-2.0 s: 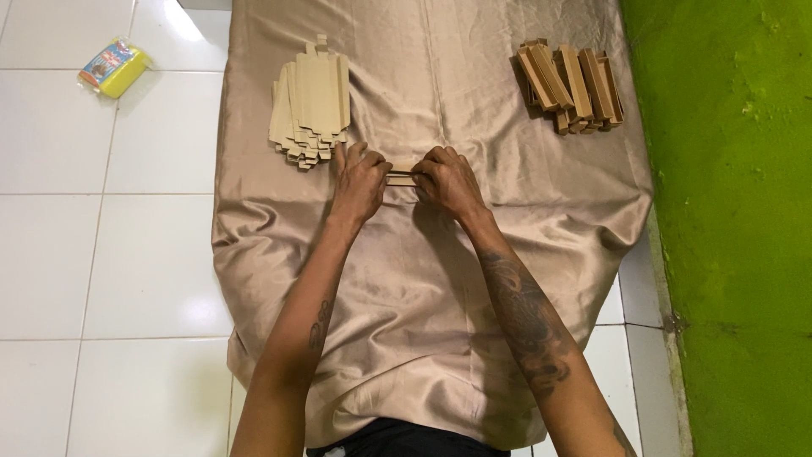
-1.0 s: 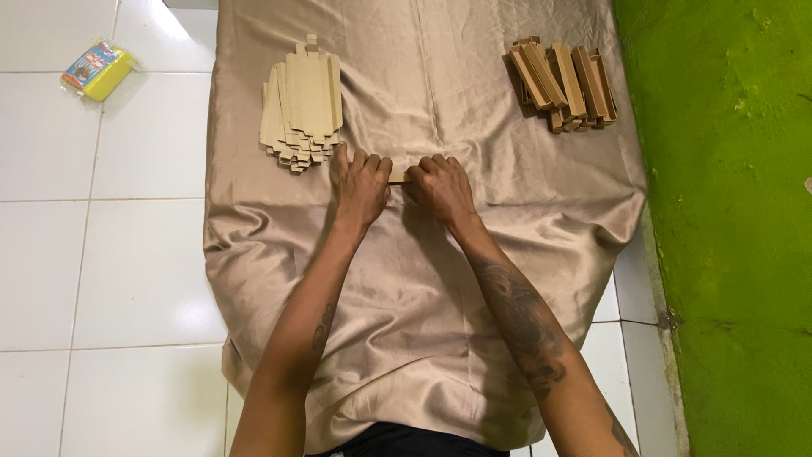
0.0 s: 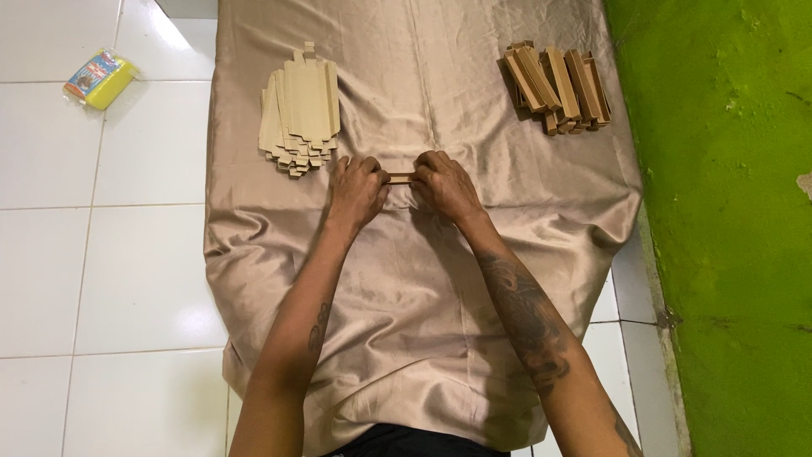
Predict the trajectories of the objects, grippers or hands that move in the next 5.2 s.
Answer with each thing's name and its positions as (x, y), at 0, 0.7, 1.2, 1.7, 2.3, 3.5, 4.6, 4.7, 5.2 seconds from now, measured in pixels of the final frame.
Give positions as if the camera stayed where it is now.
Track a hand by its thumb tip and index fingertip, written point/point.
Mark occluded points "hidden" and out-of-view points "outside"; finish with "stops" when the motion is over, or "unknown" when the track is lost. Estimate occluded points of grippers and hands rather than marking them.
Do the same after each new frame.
folded brown cardboard tray: (400, 179) (403, 183) (412, 185) (411, 191) (404, 199) (403, 199) (404, 192) stops
left hand: (387, 187)/(386, 182) (385, 185)/(384, 183) (393, 190)/(395, 184) (416, 193)/(400, 177) (403, 197)/(393, 163) (399, 191)/(397, 171) (401, 186)/(397, 163) stops
right hand: (414, 186)/(415, 180) (425, 185)/(425, 180) (424, 189)/(422, 185) (439, 185)/(449, 164) (402, 179)/(405, 171) (402, 177)/(404, 161) (410, 160)/(406, 155) (413, 164)/(408, 161) (406, 162)/(402, 156)

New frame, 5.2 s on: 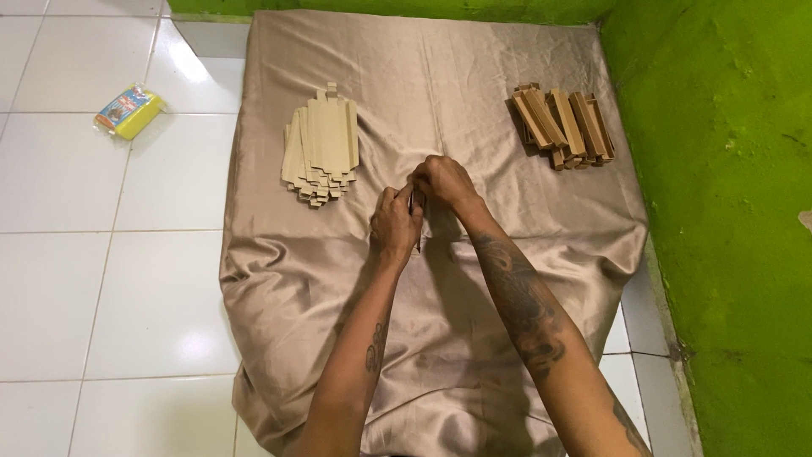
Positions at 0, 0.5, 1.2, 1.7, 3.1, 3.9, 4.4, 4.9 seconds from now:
folded brown cardboard tray: (417, 211) (417, 209) (412, 213) (417, 235) (432, 227) (434, 232) stops
left hand: (415, 206)/(411, 185) (425, 211)/(414, 201) (412, 197)/(398, 184) (386, 215)/(377, 192) (435, 233)/(433, 207) (430, 224)/(426, 193) (432, 226)/(426, 196) (431, 226)/(424, 200)
right hand: (418, 184)/(414, 179) (420, 178)/(419, 178) (419, 251)/(436, 224) (451, 241)/(447, 219) (450, 207)/(465, 186) (439, 208)/(436, 195) stops

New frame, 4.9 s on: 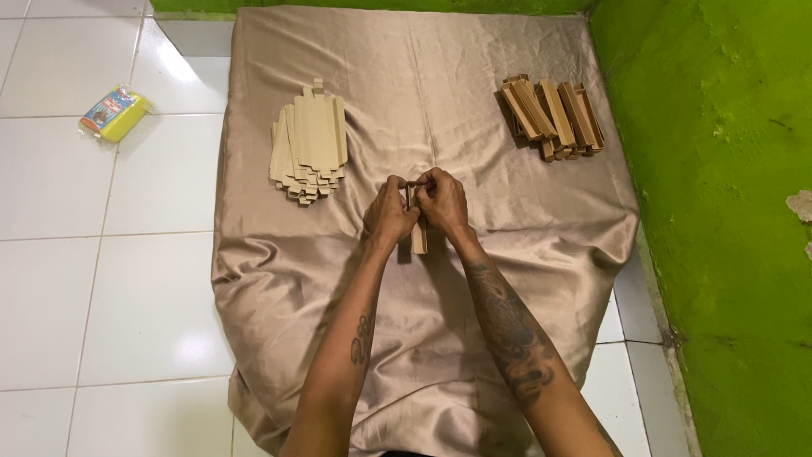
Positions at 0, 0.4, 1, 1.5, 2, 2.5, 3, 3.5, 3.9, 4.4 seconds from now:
folded brown cardboard tray: (417, 218) (416, 217) (417, 219) (418, 218) (419, 221) (417, 219) (416, 215) (414, 216) (416, 215) (417, 190)
right hand: (419, 189)/(418, 184) (418, 182)/(421, 180) (420, 189)/(411, 181) (417, 194)/(422, 184) (419, 195)/(417, 187) (419, 196)/(416, 186) (418, 184)/(411, 164) (415, 187)/(413, 184) (417, 187)/(414, 183) (440, 178)/(440, 166)

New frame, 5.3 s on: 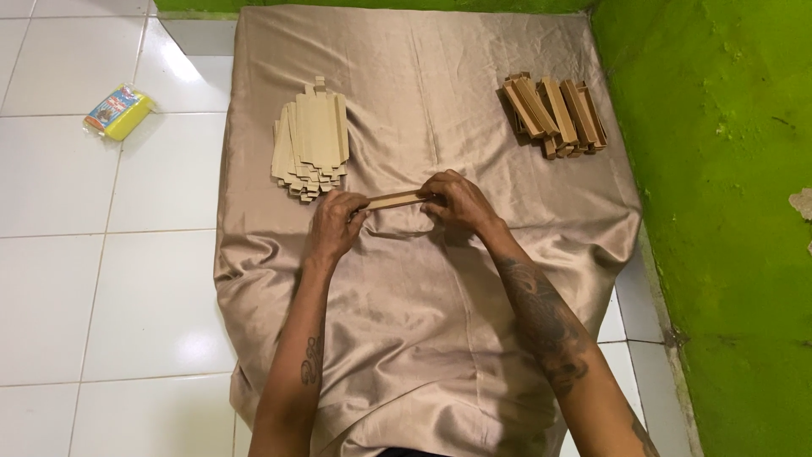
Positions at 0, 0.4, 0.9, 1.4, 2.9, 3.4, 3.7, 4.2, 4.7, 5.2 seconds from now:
flat beige cardboard box blank: (321, 128) (321, 128) (321, 128) (321, 128) (323, 130) (348, 122) (400, 174) (410, 183) (407, 192) (414, 190)
left hand: (366, 215)/(369, 205) (362, 217)/(371, 201) (373, 211)/(377, 201) (374, 209)/(377, 203) (360, 223)/(369, 191) (383, 222)/(373, 195) (373, 219)/(356, 179) (379, 211)/(389, 178) (390, 207)/(391, 196) (402, 226)/(404, 209)
right hand: (425, 210)/(422, 199) (426, 212)/(418, 191) (428, 211)/(419, 189) (424, 207)/(423, 202) (316, 152)/(349, 148) (381, 137)/(377, 132) (429, 163)/(425, 155) (424, 210)/(420, 188) (428, 201)/(425, 188) (414, 213)/(411, 208)

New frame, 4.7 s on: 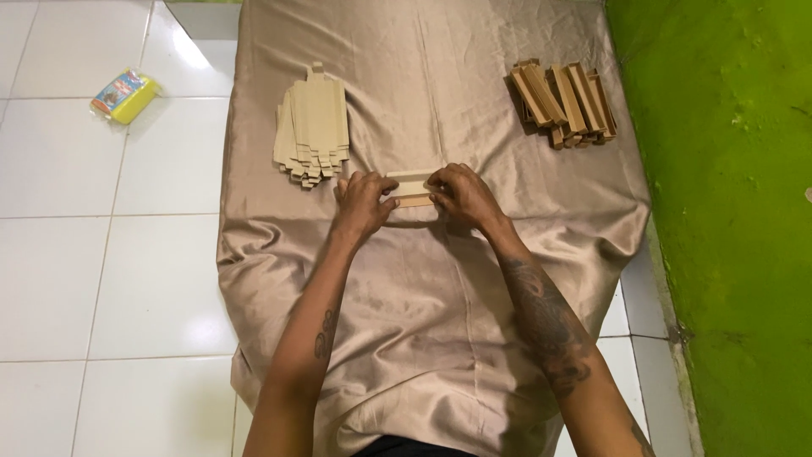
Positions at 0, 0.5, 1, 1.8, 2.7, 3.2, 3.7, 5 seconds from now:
flat beige cardboard box blank: (412, 189) (419, 187) (420, 184) (414, 175) (409, 172) (406, 172) (402, 178) (409, 180)
left hand: (395, 203)/(396, 192) (407, 223)/(409, 206) (413, 241)/(403, 202) (408, 229)/(391, 182) (401, 216)/(396, 186) (420, 211)/(409, 186) (413, 222)/(401, 194) (413, 227)/(395, 192)
right hand: (434, 198)/(431, 185) (420, 210)/(417, 205) (443, 219)/(435, 201) (418, 195)/(413, 186) (416, 202)/(419, 185) (419, 206)/(443, 185) (413, 211)/(426, 178) (422, 202)/(427, 191)

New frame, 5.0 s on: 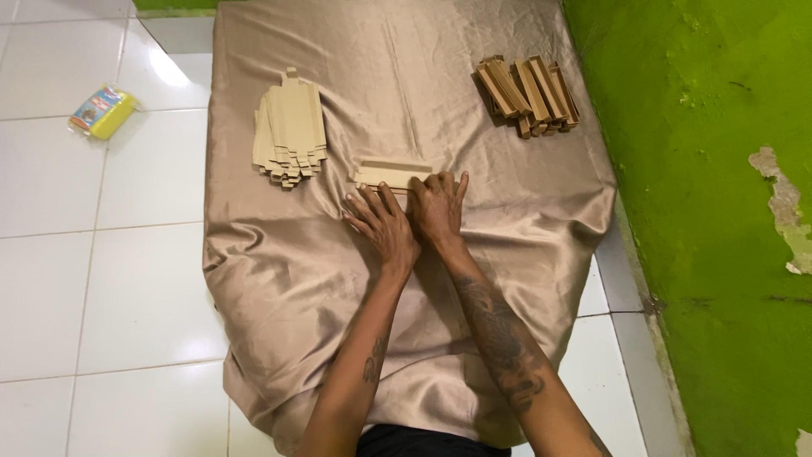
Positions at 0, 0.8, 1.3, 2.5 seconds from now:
flat beige cardboard box blank: (395, 175) (409, 188) (391, 187) (377, 182)
left hand: (402, 220)/(382, 186) (380, 203)/(394, 182) (377, 210)/(377, 193) (399, 232)/(363, 195)
right hand: (409, 195)/(413, 185) (433, 189)/(445, 169) (412, 188)/(411, 187) (413, 212)/(408, 189)

